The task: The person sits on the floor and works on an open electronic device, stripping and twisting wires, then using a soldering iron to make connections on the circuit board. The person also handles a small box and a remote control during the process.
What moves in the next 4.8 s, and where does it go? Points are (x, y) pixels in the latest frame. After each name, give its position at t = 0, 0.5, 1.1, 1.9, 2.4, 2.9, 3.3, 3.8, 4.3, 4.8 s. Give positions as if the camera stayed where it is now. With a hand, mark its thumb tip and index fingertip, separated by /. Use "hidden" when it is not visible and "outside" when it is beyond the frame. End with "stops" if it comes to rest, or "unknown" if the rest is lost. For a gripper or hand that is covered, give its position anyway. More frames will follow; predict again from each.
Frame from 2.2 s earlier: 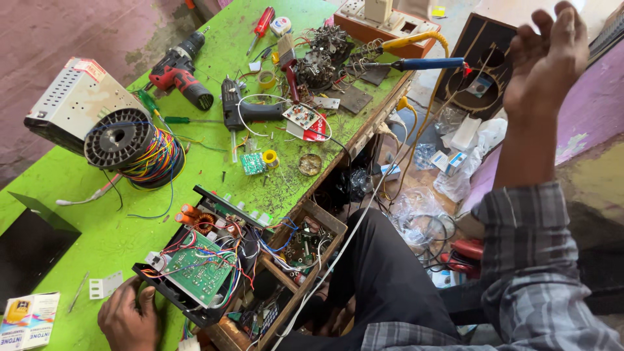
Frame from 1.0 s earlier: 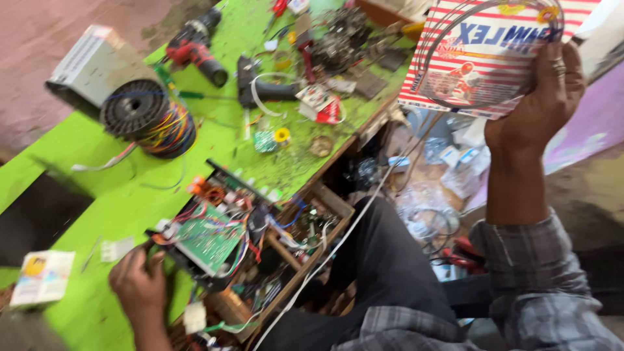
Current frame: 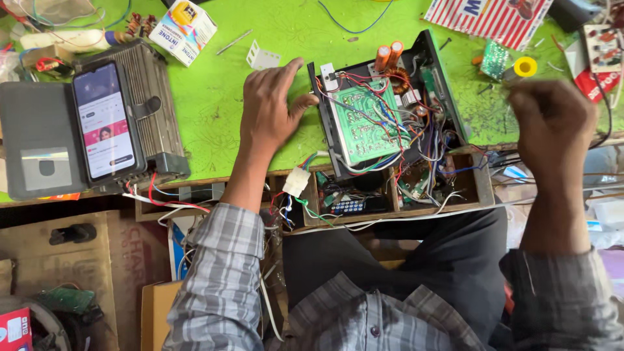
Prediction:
left hand: (315, 101)/(298, 60) (322, 111)/(307, 51) stops
right hand: (516, 96)/(515, 89) (475, 143)/(471, 123) (473, 143)/(470, 119) (473, 144)/(467, 122) stops

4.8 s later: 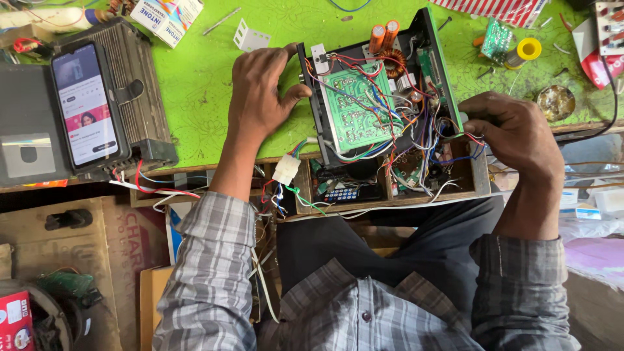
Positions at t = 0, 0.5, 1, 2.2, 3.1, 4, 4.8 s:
red and white striped plastic packet: (492, 10) (492, 10) hidden (354, 262) (405, 320) (391, 280) (393, 274)
left hand: (311, 93)/(291, 46) (309, 92)/(289, 44) (305, 84)/(282, 42) (332, 271)/(334, 250) (386, 332)/(395, 307) (373, 282)/(377, 264) (367, 268)/(369, 252)
right hand: (466, 126)/(463, 109) (525, 54)/(526, 48) (548, 35)/(528, 15) (420, 224)/(420, 206) (396, 214)/(404, 208) (402, 209)/(406, 205) (404, 229)/(410, 225)

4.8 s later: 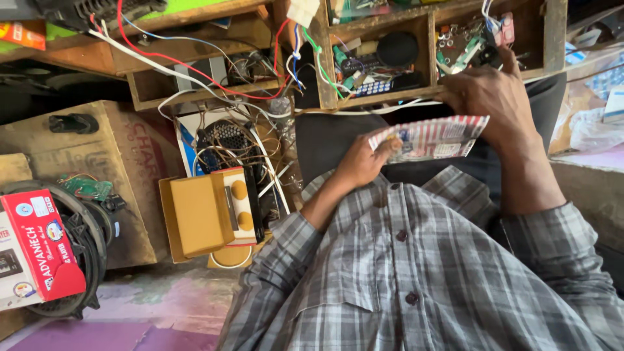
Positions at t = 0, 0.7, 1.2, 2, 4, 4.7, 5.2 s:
red and white striped plastic packet: (429, 138) (427, 139) (439, 131) (441, 127) (457, 80) (540, 35) (560, 16)
left hand: (397, 141)/(399, 128) (402, 138)/(405, 126) (413, 134)/(423, 121) (411, 124)/(425, 114) (413, 79)/(435, 63) (497, 54)/(500, 42) (519, 53)/(521, 39)
right hand: (443, 90)/(450, 88) (496, 106)/(461, 101) (484, 96)/(470, 95) (493, 45)/(494, 39) unknown

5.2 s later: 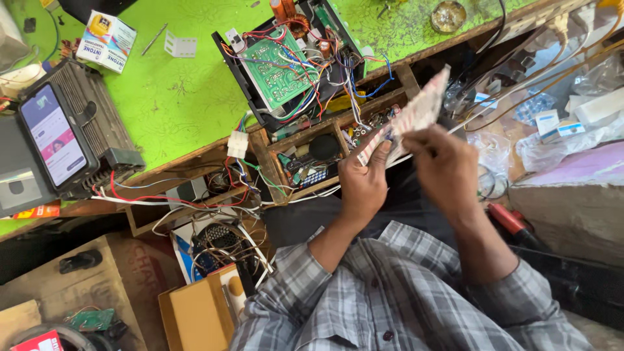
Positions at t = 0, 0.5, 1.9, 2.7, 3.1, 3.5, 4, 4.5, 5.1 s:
red and white striped plastic packet: (409, 117) (414, 132) (375, 180) (370, 232) (376, 228) (379, 233) (383, 237) (382, 241) (377, 250)
small green-handled cutter: hidden hidden hidden hidden hidden (410, 223) (430, 222) (415, 241) (417, 248)
left hand: (392, 146)/(393, 135) (390, 141)/(393, 115) (356, 158)/(359, 154) (356, 216)/(357, 227) (361, 255)/(352, 257) (351, 264)/(342, 276) (358, 264)/(361, 261) (375, 313)/(373, 292) (373, 319)/(368, 309)
right hand: (411, 138)/(413, 132) (406, 148)/(409, 142) (410, 167)/(414, 152) (368, 219)/(368, 217) (377, 235)/(364, 235) (382, 253)/(367, 251) (381, 273)/(371, 254) (389, 294)/(380, 285) (393, 311)/(397, 302)

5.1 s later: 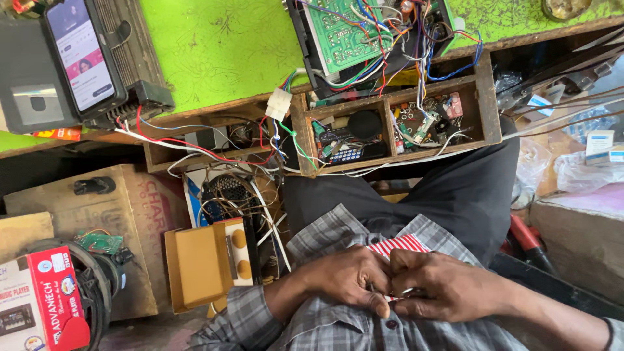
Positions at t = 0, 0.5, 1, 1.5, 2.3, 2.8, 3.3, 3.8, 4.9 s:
red and white striped plastic packet: (398, 249) (400, 240) (335, 224) (375, 167) (407, 206) (396, 202) (439, 211) (549, 265) hidden
coil of silver solder wire: hidden hidden hidden hidden hidden hidden (565, 157) outside (605, 218)
small green-handled cutter: (443, 259) (443, 267) (570, 269) (457, 102) hidden hidden hidden hidden hidden
left hand: (379, 316)/(374, 302) (388, 261)/(405, 246) (320, 228)/(334, 219) (331, 181)/(331, 165) (401, 209)/(411, 197) (384, 211)/(390, 196) (389, 198)/(400, 184) (508, 247)/(553, 230) (369, 162)/(375, 156)
right hand: (403, 314)/(408, 305) (437, 248)/(425, 262) (570, 249)/(563, 250) (410, 146)/(393, 133) (432, 212)/(445, 195) (405, 211)/(411, 195) (544, 186)/(530, 203) outside (572, 186)/(559, 182)

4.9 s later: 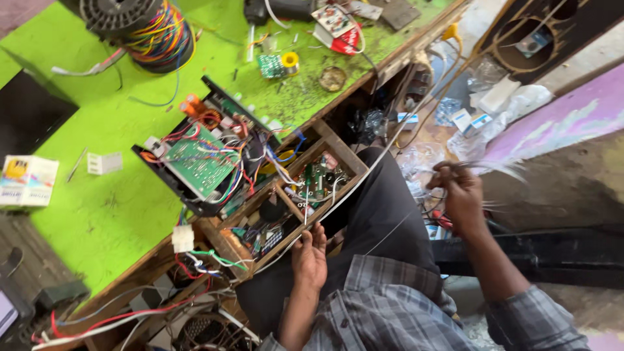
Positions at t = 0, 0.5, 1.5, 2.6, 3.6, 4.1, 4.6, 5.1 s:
coil of silver solder wire: (478, 177) (485, 179) (448, 178) (420, 172) (415, 179) (404, 171) hidden hidden
left hand: (305, 233)/(308, 225) (304, 214)/(302, 218) (298, 204)/(306, 208) (219, 273)/(210, 273) (227, 264)/(219, 264) (231, 265)/(224, 265) (222, 266)/(213, 266) (235, 282)/(232, 281)
right hand: (443, 168)/(435, 170) (441, 172)/(434, 174) (426, 180)/(423, 187) (403, 178)/(400, 185) (401, 177)/(397, 184) (398, 175)/(392, 179) (396, 158)/(394, 162) (395, 122)/(394, 126)

